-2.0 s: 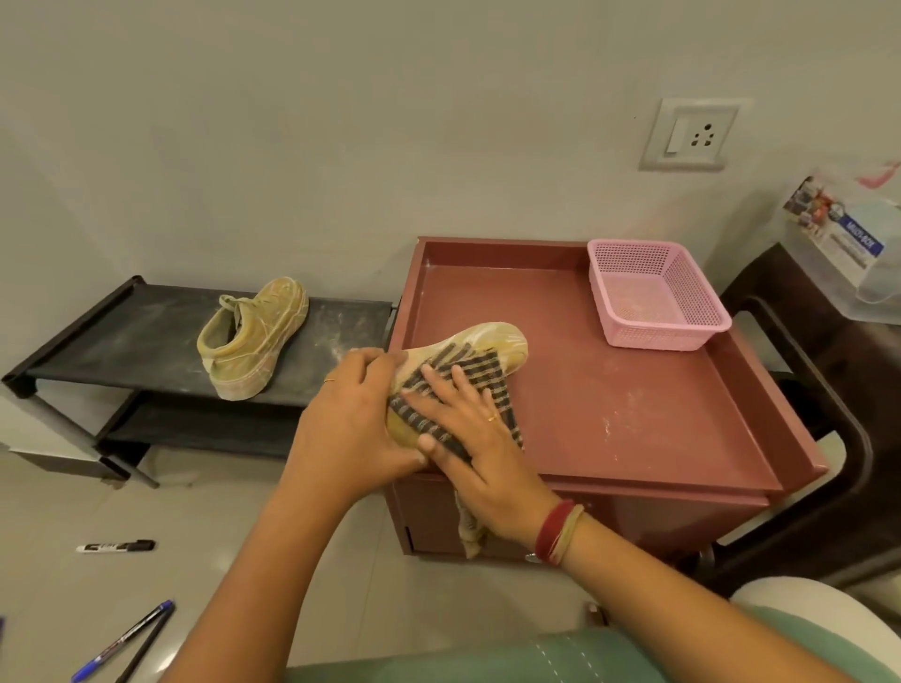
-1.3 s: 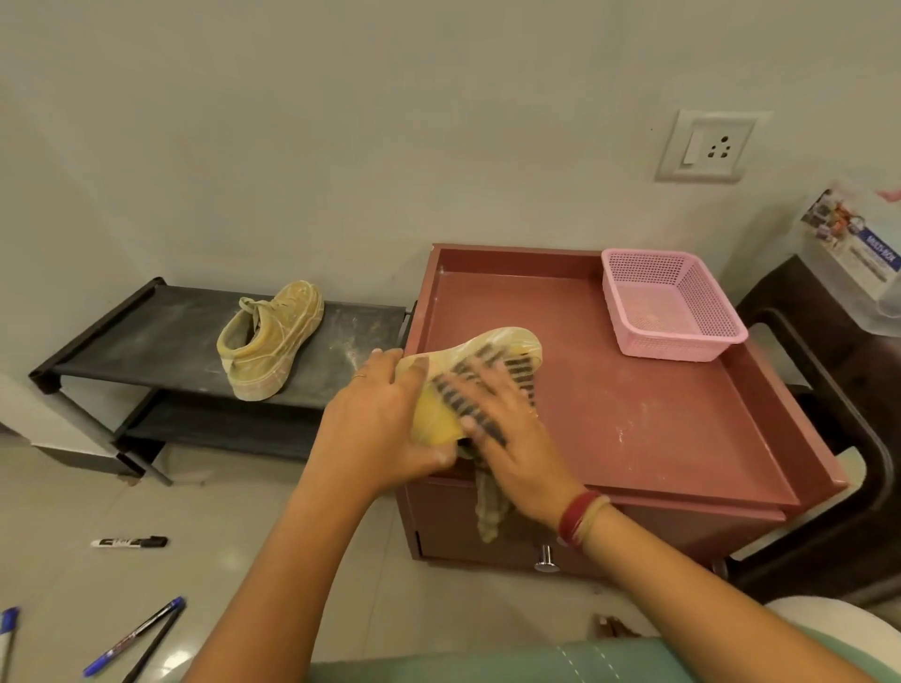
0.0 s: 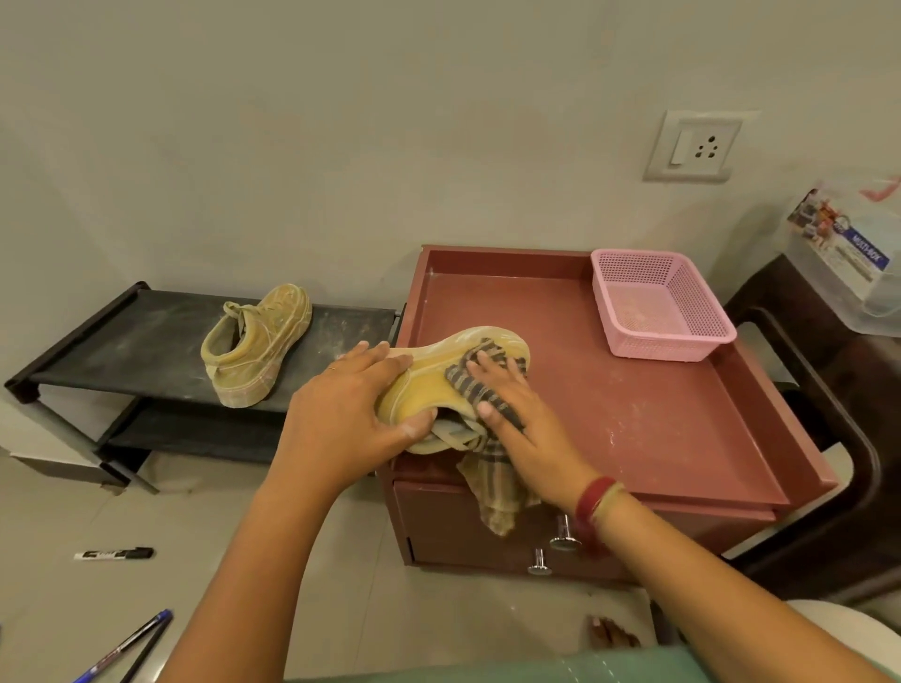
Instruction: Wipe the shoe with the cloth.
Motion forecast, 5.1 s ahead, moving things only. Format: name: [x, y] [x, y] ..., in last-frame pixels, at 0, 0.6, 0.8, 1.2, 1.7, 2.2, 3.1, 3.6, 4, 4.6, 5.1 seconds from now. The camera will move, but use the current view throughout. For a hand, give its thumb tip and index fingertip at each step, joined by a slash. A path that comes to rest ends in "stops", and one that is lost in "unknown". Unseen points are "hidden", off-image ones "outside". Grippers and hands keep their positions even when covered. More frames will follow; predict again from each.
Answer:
striped cloth: [490, 423] [501, 417] [497, 414] [521, 424] [518, 424] [485, 435] [518, 409] [480, 407] [504, 416] [508, 413] [528, 438]
left hand: [434, 419]/[413, 354] [430, 446]/[414, 368] [430, 442]/[413, 367] [427, 431]/[413, 360] [424, 419]/[408, 352] [428, 420]/[408, 353] [433, 431]/[411, 359] [433, 426]/[412, 356] [436, 427]/[414, 356] [436, 427]/[414, 355] [437, 438]/[413, 352]
right hand: [474, 403]/[465, 355] [481, 375]/[473, 343] [471, 399]/[458, 362] [501, 382]/[503, 344] [500, 383]/[498, 346] [459, 438]/[438, 392] [501, 361]/[498, 332] [449, 409]/[431, 371] [477, 369]/[472, 336] [477, 380]/[476, 346] [519, 363]/[526, 342]

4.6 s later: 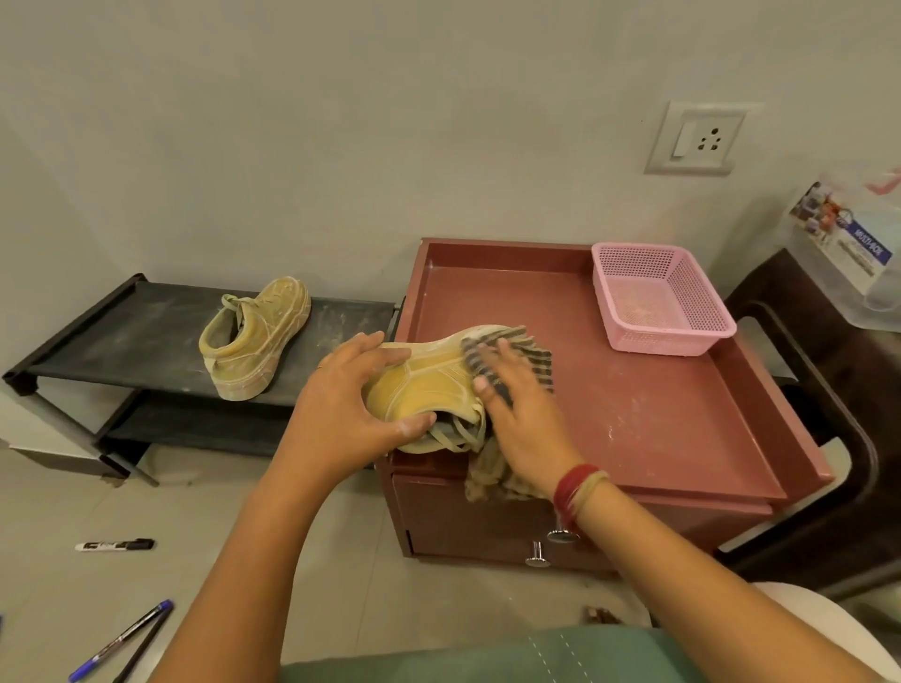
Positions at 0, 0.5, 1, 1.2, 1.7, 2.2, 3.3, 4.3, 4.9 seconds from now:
yellow sneaker: [436, 384] [439, 383] [431, 386] [446, 385] [437, 374] [453, 357] [448, 372] [439, 382] [448, 406]
striped cloth: [507, 406] [527, 430] [519, 413] [497, 372] [488, 384] [534, 317] [499, 377] [511, 408] [496, 394]
left hand: [435, 419]/[413, 347] [436, 430]/[412, 344] [437, 428]/[370, 320] [461, 435]/[412, 311] [460, 424]/[379, 276] [484, 399]/[405, 259] [489, 418]/[397, 292] [464, 422]/[396, 318] [429, 460]/[400, 351]
right hand: [476, 373]/[475, 338] [519, 355]/[525, 334] [507, 345]/[500, 316] [490, 317]/[485, 282] [454, 335]/[438, 308] [551, 268]/[538, 236] [468, 334]/[450, 296] [487, 352]/[465, 328] [461, 399]/[450, 363]

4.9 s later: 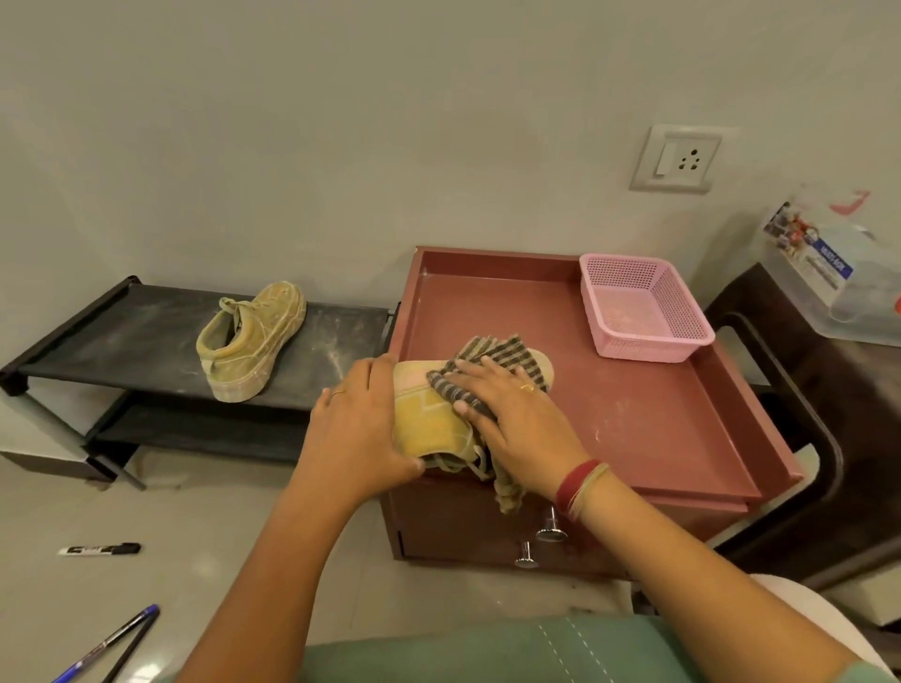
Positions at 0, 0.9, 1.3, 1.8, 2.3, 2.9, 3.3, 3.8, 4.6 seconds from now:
yellow sneaker: [443, 406] [453, 405] [456, 406] [460, 393] [460, 394] [455, 396] [463, 391] [459, 390] [456, 387]
striped cloth: [490, 394] [497, 401] [515, 399] [546, 368] [522, 393] [525, 387] [556, 411] [548, 421] [543, 418]
left hand: [425, 458]/[398, 353] [433, 467]/[417, 353] [434, 464]/[416, 349] [440, 449]/[412, 340] [440, 449]/[418, 339] [436, 450]/[414, 339] stops
right hand: [456, 399]/[446, 365] [461, 388]/[452, 358] [484, 377]/[478, 345] [516, 339]/[510, 313] [502, 361]/[494, 337] [496, 373]/[489, 341] [560, 333]/[546, 322] [536, 352]/[540, 327] [535, 354]/[537, 329]

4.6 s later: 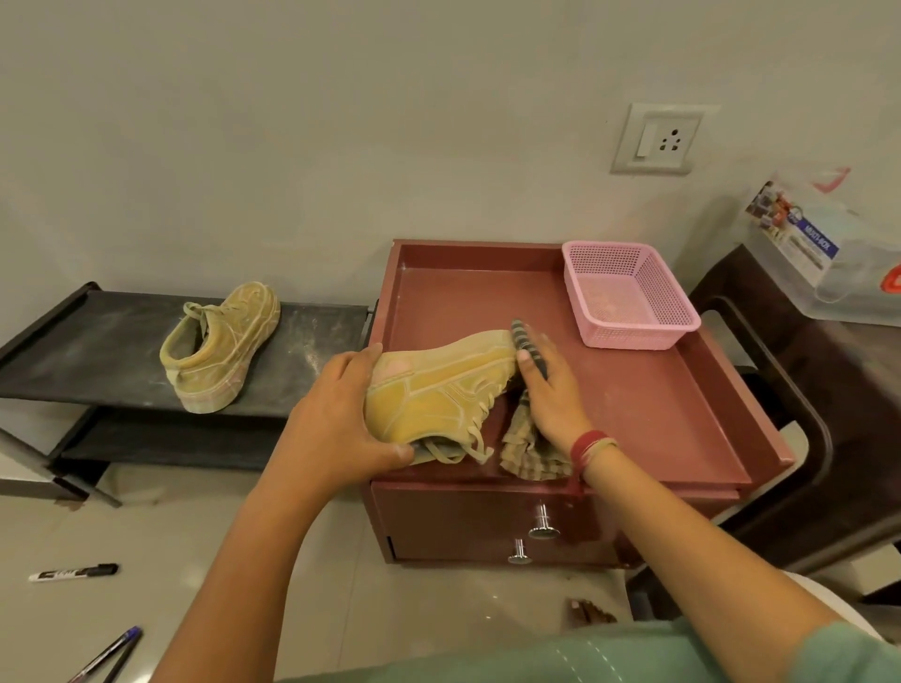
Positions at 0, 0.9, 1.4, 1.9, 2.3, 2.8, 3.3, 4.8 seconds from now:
yellow sneaker: [436, 390] [432, 382] [435, 392] [442, 377] [421, 384] [433, 370] [423, 369] [432, 361]
striped cloth: [529, 415] [458, 341] [498, 368] [571, 334] [470, 356] [568, 349] [526, 373] [506, 411]
left hand: [419, 455]/[384, 340] [451, 427]/[389, 297] [437, 444]/[353, 278] [445, 435]/[337, 287] [443, 438]/[339, 294] [424, 399]/[318, 304] [417, 401]/[320, 314] [368, 399]/[369, 319]
right hand: [519, 350]/[519, 323] [433, 320]/[425, 265] [474, 378]/[474, 325] [564, 301]/[568, 275] [437, 375]/[429, 326] [541, 332]/[560, 305] [510, 338]/[519, 324] [493, 373]/[471, 328]

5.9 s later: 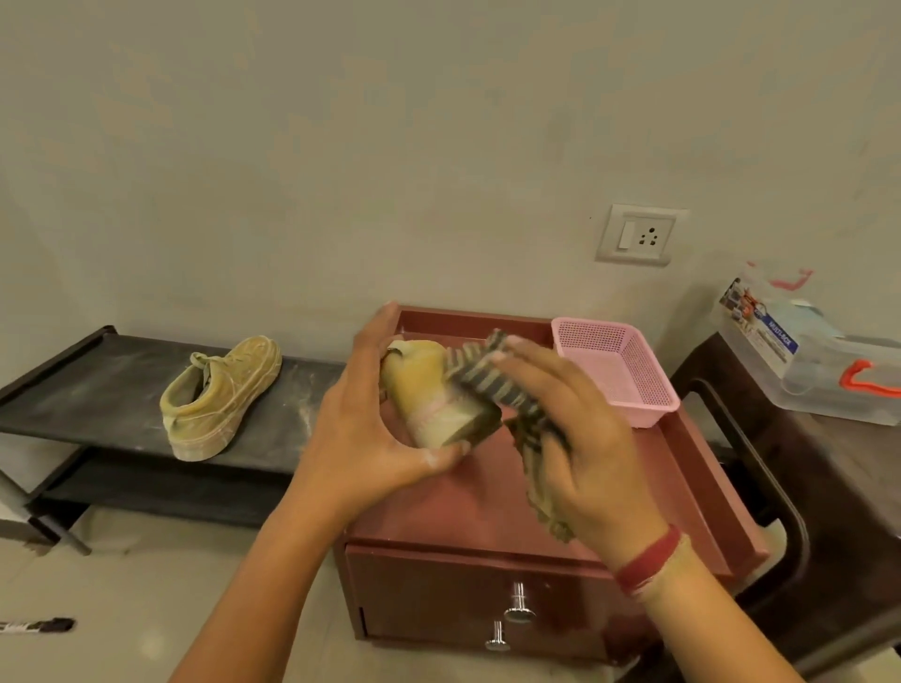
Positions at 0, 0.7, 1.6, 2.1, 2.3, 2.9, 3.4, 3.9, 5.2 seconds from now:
yellow sneaker: [438, 394] [413, 391] [395, 406] [359, 424] [359, 437] [367, 443] [361, 436] [363, 434] [369, 436]
striped cloth: [521, 415] [463, 403] [469, 462] [432, 437] [440, 445] [499, 439] [434, 449] [438, 421] [484, 477]
left hand: [469, 455]/[406, 302] [462, 453]/[404, 306] [421, 463]/[367, 334] [371, 491]/[337, 359] [354, 507]/[329, 371] [353, 521]/[320, 382] [373, 494]/[338, 381] [374, 484]/[334, 380] [352, 494]/[324, 382]
right hand: [545, 406]/[496, 350] [482, 439]/[438, 410] [499, 443]/[448, 392] [456, 464]/[410, 408] [462, 478]/[421, 420] [512, 413]/[494, 361] [427, 496]/[377, 436] [444, 464]/[399, 408] [496, 462]/[463, 404]

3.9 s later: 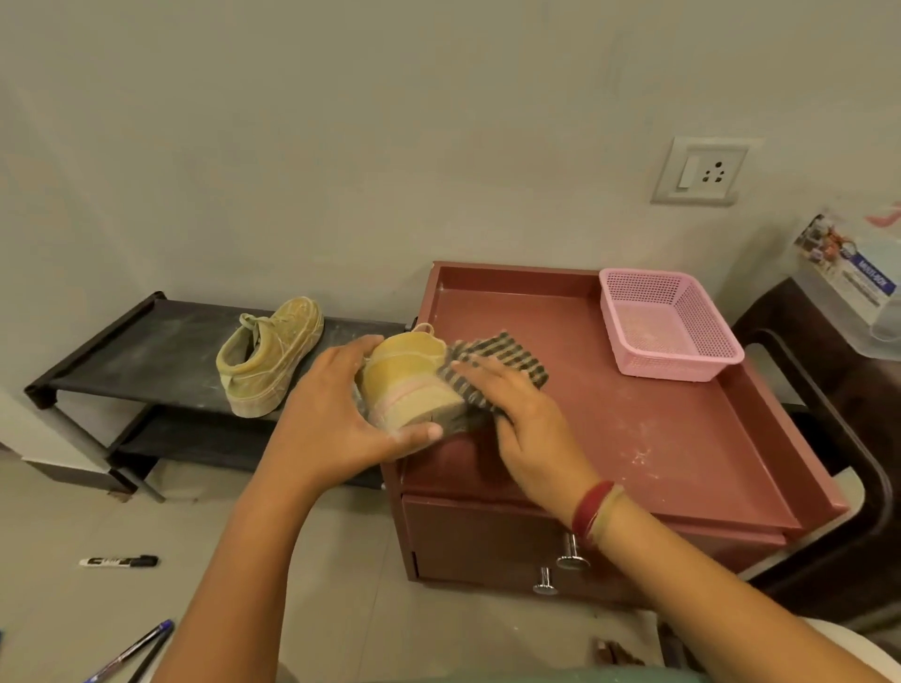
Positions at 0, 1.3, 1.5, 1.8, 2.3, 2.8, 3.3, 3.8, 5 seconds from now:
striped cloth: [496, 375] [540, 431] [519, 397] [542, 443] [526, 433] [557, 448] [537, 442] [548, 448] [590, 400]
left hand: [439, 435]/[388, 334] [417, 445]/[378, 336] [410, 446]/[372, 338] [402, 462]/[366, 351] [407, 452]/[384, 347] [394, 453]/[382, 342] [394, 449]/[383, 341] [391, 447]/[386, 342] [373, 460]/[364, 345]
right hand: [503, 417]/[455, 361] [551, 416]/[516, 358] [535, 434]/[485, 378] [537, 400]/[512, 362] [545, 413]/[509, 359] [554, 424]/[519, 377] [549, 417]/[519, 362] [548, 431]/[526, 375] [597, 376]/[594, 334]

